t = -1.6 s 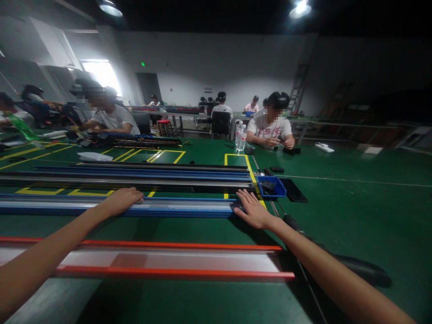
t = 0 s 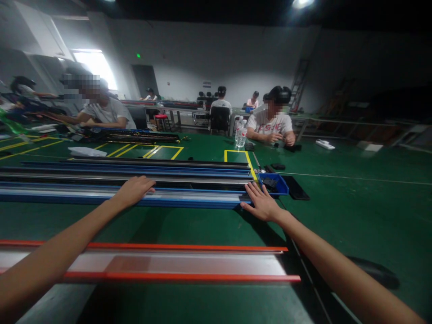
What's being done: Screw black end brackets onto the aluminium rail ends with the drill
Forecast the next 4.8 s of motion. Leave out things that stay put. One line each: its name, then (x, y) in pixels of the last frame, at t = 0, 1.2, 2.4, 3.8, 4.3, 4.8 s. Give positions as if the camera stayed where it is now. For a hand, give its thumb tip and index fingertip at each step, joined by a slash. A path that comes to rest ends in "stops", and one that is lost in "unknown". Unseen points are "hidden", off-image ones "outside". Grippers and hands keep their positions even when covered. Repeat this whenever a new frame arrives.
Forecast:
blue-edged aluminium rail: (128, 196) (136, 190) (172, 193) stops
orange-edged aluminium rail: (145, 263) (145, 263) (155, 262) (85, 260) (125, 254) (146, 254)
left hand: (153, 189)/(153, 188) (156, 183)/(157, 176) (209, 287)/(210, 245) (177, 269)/(184, 242) (215, 250)/(214, 239) (213, 246)/(211, 248)
right hand: (240, 203)/(244, 185) (239, 197)/(242, 181) (269, 182)/(269, 177) (280, 187)/(271, 182) (279, 187)/(273, 186) (282, 184)/(274, 184)

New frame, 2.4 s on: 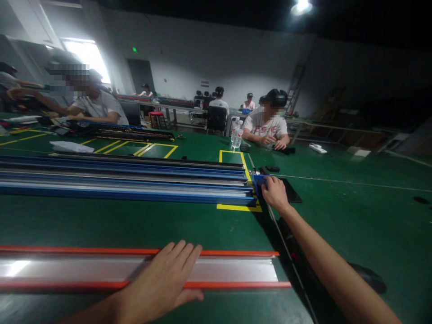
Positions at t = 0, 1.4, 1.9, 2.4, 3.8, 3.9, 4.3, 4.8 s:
orange-edged aluminium rail: (138, 269) (53, 271) (101, 263) (127, 262) (121, 259) (117, 259) (106, 259) (110, 258)
black end bracket: hidden hidden hidden (267, 181) (231, 238) (233, 239) (235, 237) (239, 245)
left hand: (197, 295)/(200, 249) (163, 277)/(172, 246) (205, 255)/(205, 243) (203, 251)/(201, 252) (202, 250)/(196, 257) stops
right hand: (263, 184)/(263, 179) (274, 189)/(265, 184) (272, 189)/(266, 188) (276, 186)/(267, 186) (237, 242)/(238, 240) (235, 242)/(242, 241) (239, 235)/(244, 246) (242, 233)/(248, 248)

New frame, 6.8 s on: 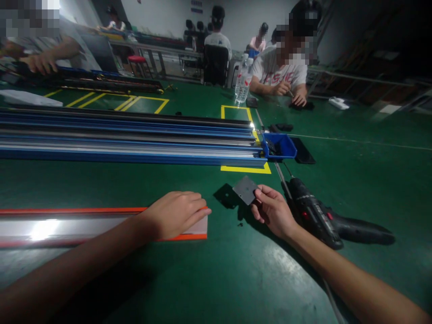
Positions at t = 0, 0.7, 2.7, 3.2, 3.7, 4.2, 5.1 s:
orange-edged aluminium rail: (91, 226) (86, 212) (79, 205) (62, 209) (42, 207) (32, 194) (55, 190)
black end bracket: (246, 190) (252, 183) stops
black cordless drill: (321, 219) (321, 219) hidden hidden (332, 179) (289, 182) (285, 187)
left hand: (208, 212)/(202, 216) (209, 197)/(202, 198) (208, 195)/(203, 194) (208, 193)/(200, 193) (206, 193)/(200, 193) (208, 195)/(202, 191) (202, 193)/(196, 186)
right hand: (254, 191)/(256, 198) (259, 191)/(254, 188) unknown

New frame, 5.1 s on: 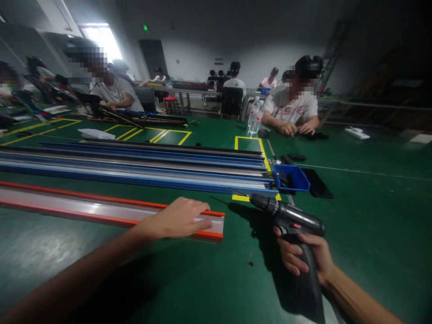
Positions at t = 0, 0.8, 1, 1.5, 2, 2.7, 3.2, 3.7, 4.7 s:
orange-edged aluminium rail: (105, 211) (119, 216) (121, 217) (126, 214) (132, 214) (141, 216) (140, 215) (136, 215) (150, 220)
black cordless drill: (296, 225) (295, 226) (296, 225) (293, 223) (292, 223) (292, 223) (294, 224) (340, 292) (309, 267)
left hand: (213, 222)/(208, 214) (215, 239)/(202, 213) (215, 240)/(202, 214) (217, 242)/(201, 221) (215, 242)/(202, 222) (210, 242)/(214, 224) (210, 242)/(215, 223) (215, 240)/(211, 213) (214, 240)/(208, 216)
right hand: (298, 234)/(281, 233) (295, 234)/(281, 234) (295, 234)/(279, 233) (295, 235)/(279, 233) (295, 236)/(280, 235) (294, 236)/(277, 235) (294, 235)/(276, 234) (349, 317)/(332, 275) (309, 185)/(324, 187)

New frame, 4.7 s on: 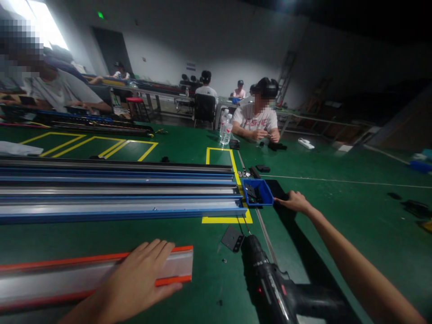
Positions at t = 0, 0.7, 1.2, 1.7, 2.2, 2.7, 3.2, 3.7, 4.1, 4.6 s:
orange-edged aluminium rail: (84, 278) (84, 279) (108, 275) (119, 271) (120, 271) (119, 271) (120, 271) (120, 270) (118, 270) (107, 274)
left hand: (178, 281)/(173, 247) (175, 282)/(173, 249) (170, 284)/(173, 250) (168, 284)/(172, 253) (172, 283)/(173, 252) (169, 283)/(172, 251) (168, 284)/(173, 251) (170, 284)/(172, 251) (169, 283)/(172, 251) (173, 282)/(173, 250)
right hand: (273, 197)/(285, 196) (273, 193)/(284, 190) (271, 193)/(285, 191) (275, 195)/(277, 189) stops

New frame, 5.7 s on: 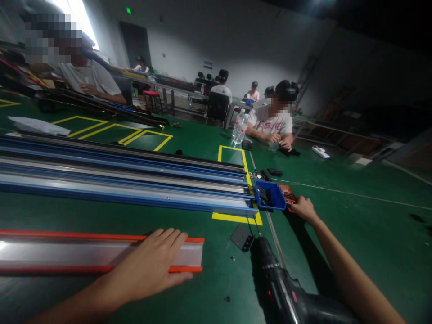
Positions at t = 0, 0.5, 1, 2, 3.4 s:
orange-edged aluminium rail: (91, 253) (83, 254) (62, 254) (53, 255) (45, 255)
black end bracket: (242, 238) (242, 238) (242, 238) (245, 237) (200, 262)
left hand: (189, 272)/(188, 238) (191, 273)/(187, 240) (191, 275)/(186, 238) (178, 277)/(176, 240) (164, 283)/(171, 246)
right hand: (282, 200)/(293, 199) (285, 199)/(295, 199) (283, 211)/(286, 210) (246, 246)/(247, 242) (211, 275)/(208, 276)

